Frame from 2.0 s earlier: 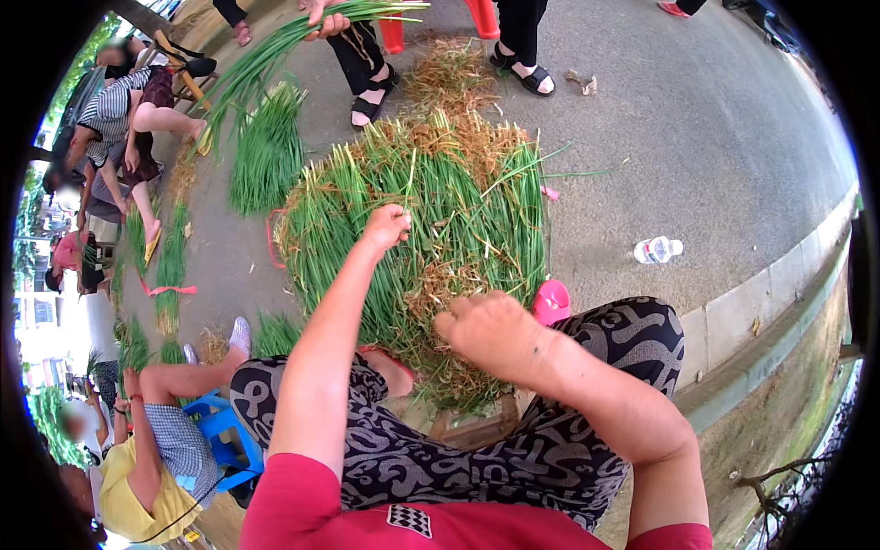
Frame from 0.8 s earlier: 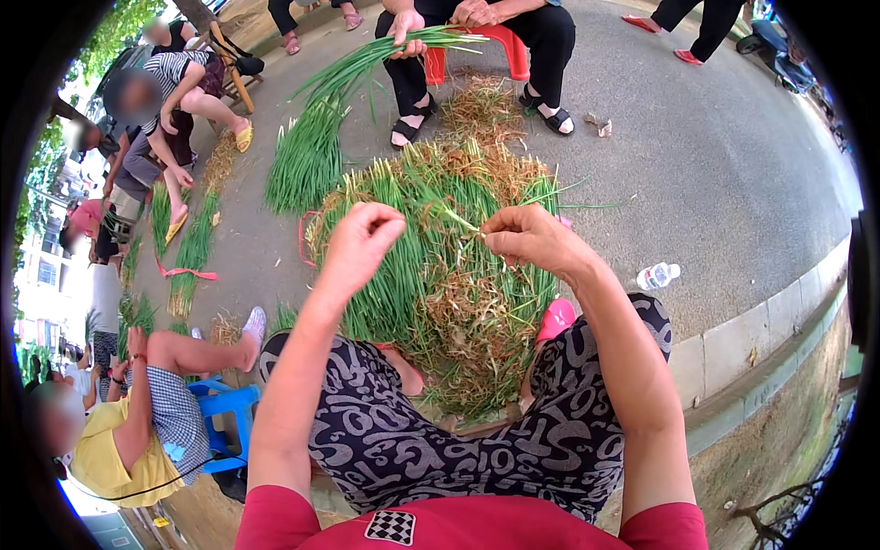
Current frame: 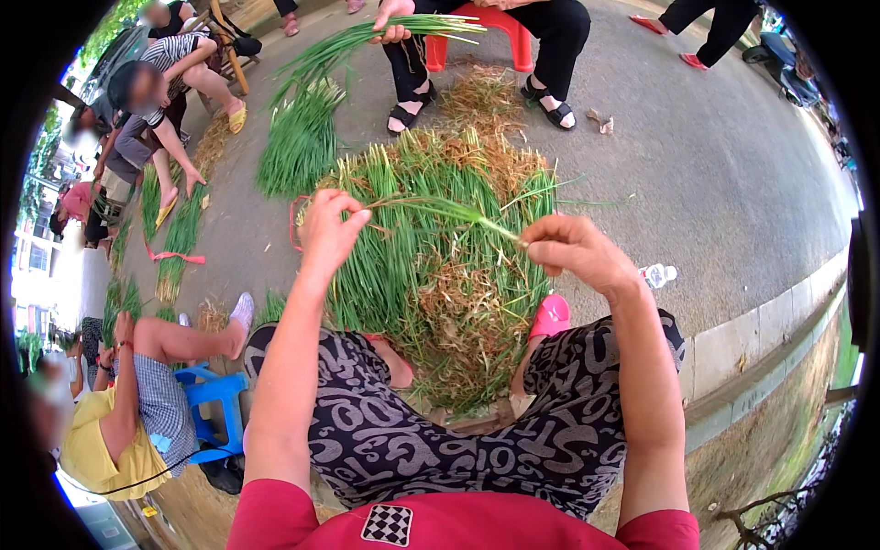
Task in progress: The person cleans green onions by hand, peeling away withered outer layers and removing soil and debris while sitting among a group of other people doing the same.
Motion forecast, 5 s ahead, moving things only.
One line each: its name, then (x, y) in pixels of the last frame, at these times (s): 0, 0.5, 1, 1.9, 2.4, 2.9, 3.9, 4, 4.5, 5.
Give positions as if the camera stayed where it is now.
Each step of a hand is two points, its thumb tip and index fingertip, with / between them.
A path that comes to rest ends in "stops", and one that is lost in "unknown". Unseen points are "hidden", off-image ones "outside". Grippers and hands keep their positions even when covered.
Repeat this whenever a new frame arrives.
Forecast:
single green onion: (451, 210) (529, 125) (427, 151) (487, 188) (498, 179) (490, 191) (472, 212) (471, 213) (464, 219) (459, 215)
left hand: (365, 214)/(356, 214) (427, 333)/(426, 324) (434, 189)/(449, 188) (452, 268)/(452, 275) (452, 334)/(461, 324) (451, 276)/(448, 266) (448, 278)/(445, 275) (453, 267)/(450, 255) (451, 257)/(459, 245) (452, 257)/(453, 238)
right hand: (533, 250)/(525, 249) (562, 183)/(542, 180) (463, 223)/(457, 218) (498, 170)/(488, 177) (505, 167)/(497, 170) (486, 186)/(477, 188) (462, 233)/(455, 219) (463, 233)/(454, 220) (457, 238)/(447, 229) (460, 228)/(461, 223)

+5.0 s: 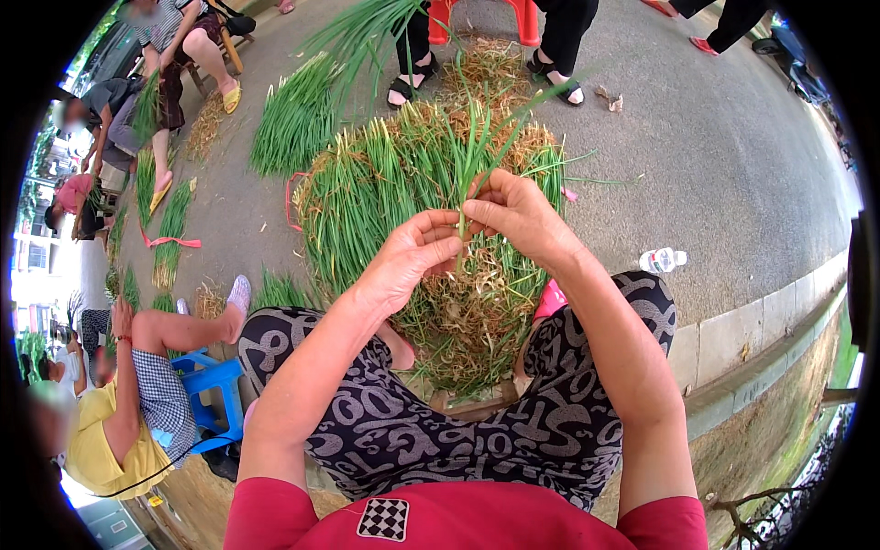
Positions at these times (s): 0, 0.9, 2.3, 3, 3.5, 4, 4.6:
single green onion: (466, 192) (417, 205) (372, 195) (273, 168) (190, 241) (286, 365) hidden
left hand: (459, 237)/(458, 216) (424, 207)/(427, 203) (368, 183)/(370, 188) (272, 165)/(275, 160) (190, 238)/(191, 229) (285, 359)/(282, 353) (300, 392)/(297, 389)
right hand: (468, 206)/(468, 201) (462, 229)/(462, 225) (449, 240)/(448, 232) (453, 293)/(444, 273) (448, 283)/(442, 272) (451, 283)/(444, 273) (458, 281)/(453, 269)

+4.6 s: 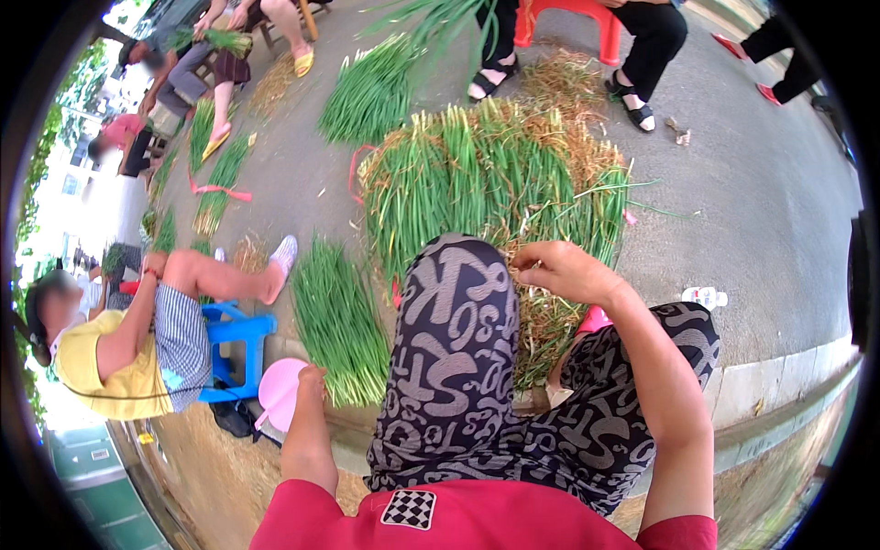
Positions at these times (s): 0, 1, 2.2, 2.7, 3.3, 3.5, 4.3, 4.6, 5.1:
bunch of green onions: hidden hidden hidden hidden (406, 186) (403, 188) (401, 166) (400, 167) (417, 168)
left hand: (322, 364)/(319, 360) (423, 169)/(425, 164) (438, 168)/(436, 165) (408, 162)/(398, 152) (421, 149)/(400, 141) (413, 153)/(397, 145) (419, 140)/(410, 136) (425, 140)/(411, 136) (450, 142)/(430, 138)
right hand: (524, 277)/(519, 265) (538, 295)/(536, 290) (534, 293)/(531, 286) (536, 301)/(535, 294) (527, 314)/(526, 305) (526, 314)/(526, 306) (523, 314)/(523, 306) (520, 313)/(518, 304) (517, 319)/(515, 311)

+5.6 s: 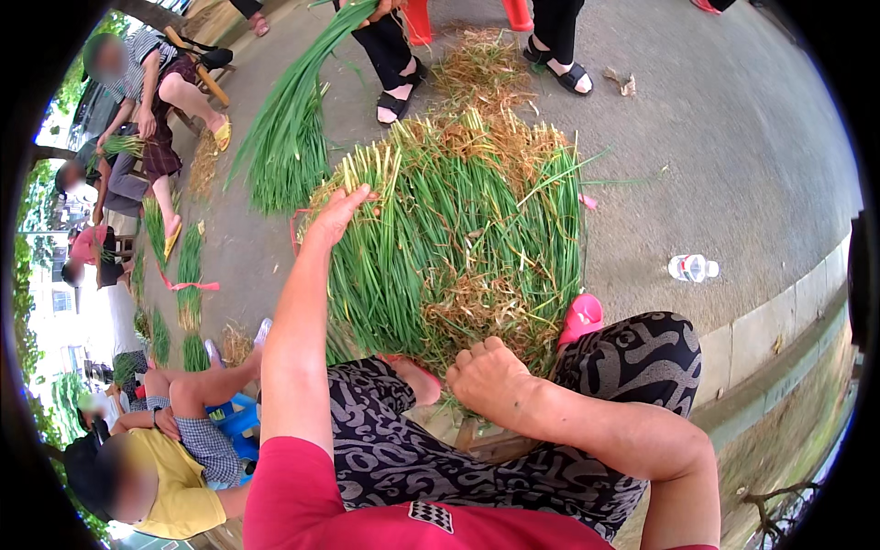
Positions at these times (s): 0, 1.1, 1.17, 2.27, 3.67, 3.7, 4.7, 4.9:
bunch of green onions: (352, 231) (349, 275) (345, 282) (469, 284) (385, 301) (384, 300) (345, 305) (346, 305)
left hand: (370, 186)/(367, 191) (379, 287)/(388, 275) (374, 300)/(383, 287) (459, 371)/(498, 361) (395, 309)/(426, 257) (402, 309)/(422, 256) (365, 294)/(374, 268) (352, 292)/(379, 260)
right hand: (475, 383)/(471, 373) (476, 362)/(467, 349) (470, 347)/(464, 336) (467, 301)/(443, 287) (415, 394)/(402, 334) (413, 394)/(401, 328) (470, 291)/(473, 288) (502, 259)/(501, 257)

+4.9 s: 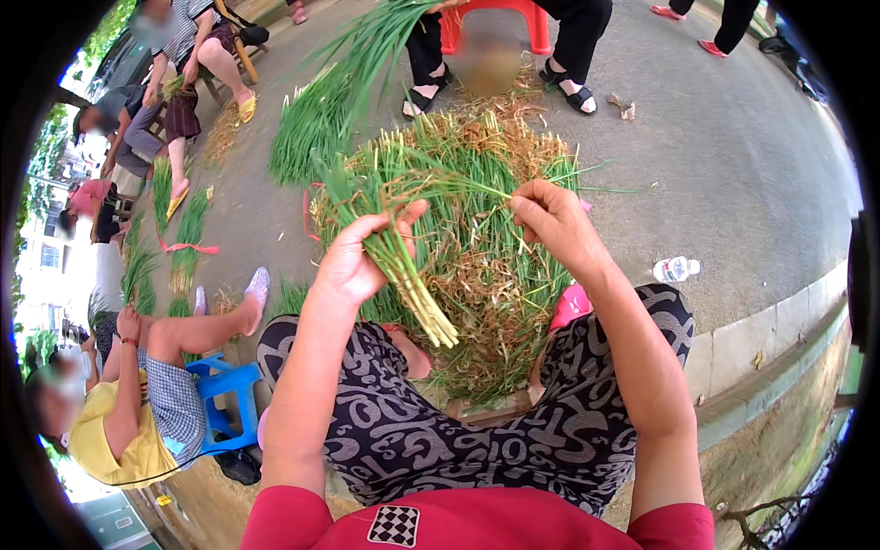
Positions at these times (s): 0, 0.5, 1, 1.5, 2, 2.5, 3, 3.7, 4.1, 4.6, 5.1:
bunch of green onions: (374, 231) (310, 221) (369, 223) (386, 215) (395, 215) (392, 221) (383, 221) (327, 218) (332, 223) (394, 223) (382, 222)
left hand: (385, 216)/(407, 200) (274, 194)/(300, 183) (386, 200)/(392, 183) (427, 205)/(416, 185) (439, 215)/(425, 200) (435, 216)/(423, 203) (419, 212)/(409, 200) (346, 192)/(336, 192) (356, 195)/(345, 192) (433, 222)/(424, 207) (404, 207)/(404, 183)
right hand: (516, 201)/(513, 206) (587, 160)/(575, 164) (518, 195)/(513, 196) (463, 258)/(462, 257) (467, 241)/(465, 230) (469, 241)/(468, 235) (471, 248)/(472, 243) (505, 270)/(505, 263) (500, 315)/(507, 305) (459, 262)/(450, 259) (458, 276)/(461, 268)

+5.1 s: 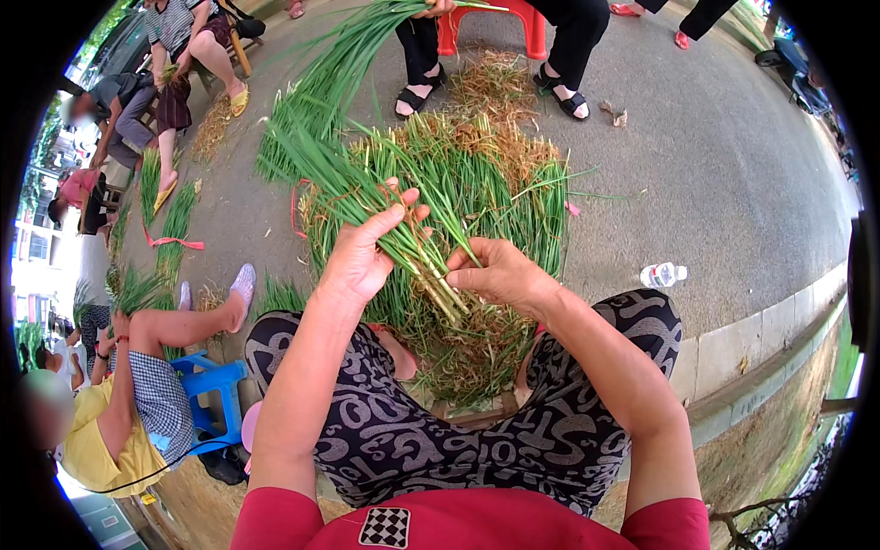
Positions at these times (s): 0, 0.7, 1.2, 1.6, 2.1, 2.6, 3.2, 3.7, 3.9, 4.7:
bunch of green onions: (375, 220) (370, 226) (371, 225) (301, 218) (309, 222) (384, 217) (384, 222) (333, 220) (307, 215) (371, 222)
left hand: (398, 206)/(398, 182) (390, 224)/(395, 202) (377, 202)/(392, 205) (276, 198)/(287, 191) (326, 194)/(333, 188) (421, 215)/(420, 214) (418, 212)/(415, 214) (358, 194)/(359, 195) (321, 184)/(329, 187) (395, 195)/(398, 198)
right hand: (450, 276)/(453, 268) (475, 256)/(474, 252) (484, 221)/(473, 219) (529, 187)/(520, 184) (505, 196)/(496, 191) (451, 257)/(445, 248) (464, 228)/(470, 233) (491, 236)/(499, 241) (496, 248)/(506, 254) (459, 219)/(448, 197)

